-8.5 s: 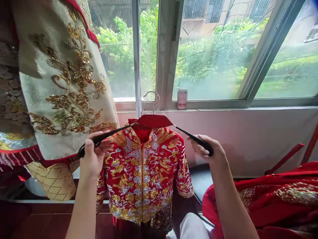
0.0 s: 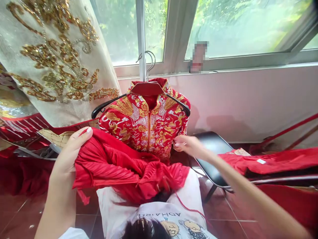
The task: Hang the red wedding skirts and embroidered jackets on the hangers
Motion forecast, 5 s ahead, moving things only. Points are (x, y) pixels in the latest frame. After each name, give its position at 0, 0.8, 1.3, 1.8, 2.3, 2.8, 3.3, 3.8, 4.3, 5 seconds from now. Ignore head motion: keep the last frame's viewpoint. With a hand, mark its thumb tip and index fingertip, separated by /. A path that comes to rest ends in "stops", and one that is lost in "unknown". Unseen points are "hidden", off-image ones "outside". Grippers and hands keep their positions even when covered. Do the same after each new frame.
red pleated skirt with gold embroidery: (130, 169) (122, 170) (136, 158) (146, 158) (145, 160) (147, 159) (141, 157) (151, 152) (156, 150) (154, 147)
left hand: (99, 133)/(95, 130) (89, 128)/(88, 132) (80, 128)/(81, 126) (96, 129)/(93, 129) (93, 115)/(90, 119) (96, 112)/(93, 113) (91, 87)/(82, 93) (145, 109)/(141, 109) (181, 95)/(179, 96) (181, 96)/(182, 95)
right hand: (172, 148)/(168, 144) (180, 161)/(172, 156) (202, 122)/(191, 119) unknown

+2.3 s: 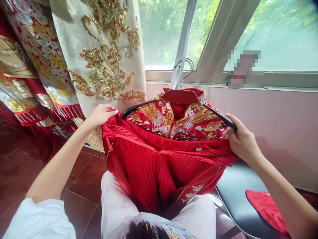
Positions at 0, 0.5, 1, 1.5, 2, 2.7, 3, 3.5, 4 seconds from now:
dark red hanger with black arms: (180, 97) (181, 98) (180, 98) (182, 96) (188, 94) (185, 93) (183, 94) (183, 95) (179, 97)
red pleated skirt with gold embroidery: (161, 169) (163, 168) (158, 165) (169, 162) (173, 161) (174, 158) (167, 155) stops
left hand: (119, 112)/(116, 115) (122, 110)/(119, 110) (125, 86)/(116, 90) (173, 116)/(168, 115) (221, 109)/(215, 109) (220, 109)/(219, 108) (217, 105)/(228, 101) (216, 110)/(220, 110) (139, 115)/(133, 118)
right hand: (227, 129)/(223, 117) (229, 136)/(222, 127) (230, 137)/(225, 125) (230, 133)/(225, 121) (236, 150)/(235, 142) (256, 92)/(256, 97) (217, 118)/(207, 116) (221, 108)/(215, 105) (186, 90)/(192, 96)

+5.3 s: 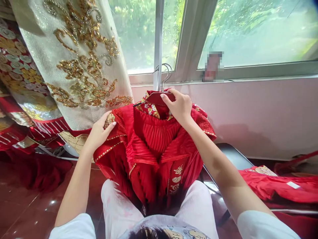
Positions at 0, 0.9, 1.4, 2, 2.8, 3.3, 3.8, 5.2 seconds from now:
red pleated skirt with gold embroidery: (154, 153) (155, 152) (160, 151) (161, 153) (163, 152) (161, 148) stops
left hand: (114, 122)/(111, 114) (149, 101)/(142, 98) (147, 101)/(144, 103) (135, 146)/(118, 140) (152, 134)/(147, 141) (161, 168)/(160, 167) (159, 161)/(159, 160) (158, 165)/(159, 166)
right hand: (162, 94)/(166, 93) (192, 113)/(194, 115) (216, 76)/(226, 88) (189, 139)/(203, 134) (160, 135)/(165, 143) (169, 164)/(171, 170) (164, 168)/(161, 167) unknown

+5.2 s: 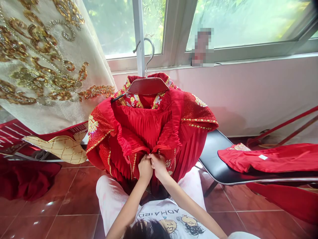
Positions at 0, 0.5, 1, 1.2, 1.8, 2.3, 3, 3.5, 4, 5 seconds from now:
left hand: (149, 159)/(151, 159) (149, 159)/(146, 155) unknown

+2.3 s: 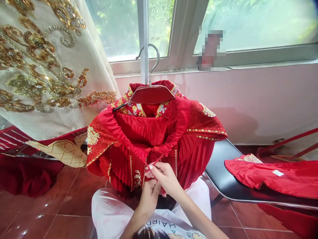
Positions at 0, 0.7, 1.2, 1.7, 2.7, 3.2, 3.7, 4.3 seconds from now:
red pleated skirt with gold embroidery: (153, 147) (151, 153) (152, 150) (152, 152) (152, 152) (155, 161) (152, 154) (152, 156)
left hand: (161, 179)/(166, 191) (152, 164)/(149, 167) (141, 167)/(136, 164) (66, 195)/(81, 189) (155, 165)/(150, 179) (94, 141)/(82, 163) (153, 143)/(146, 137) (148, 143)/(149, 140)
right hand: (149, 165)/(147, 171) (153, 173)/(157, 183) (149, 174)/(151, 183) (151, 175)/(156, 184) (154, 173)/(154, 180) (192, 139)/(192, 144) (171, 136)/(170, 139) (166, 139)/(170, 145)

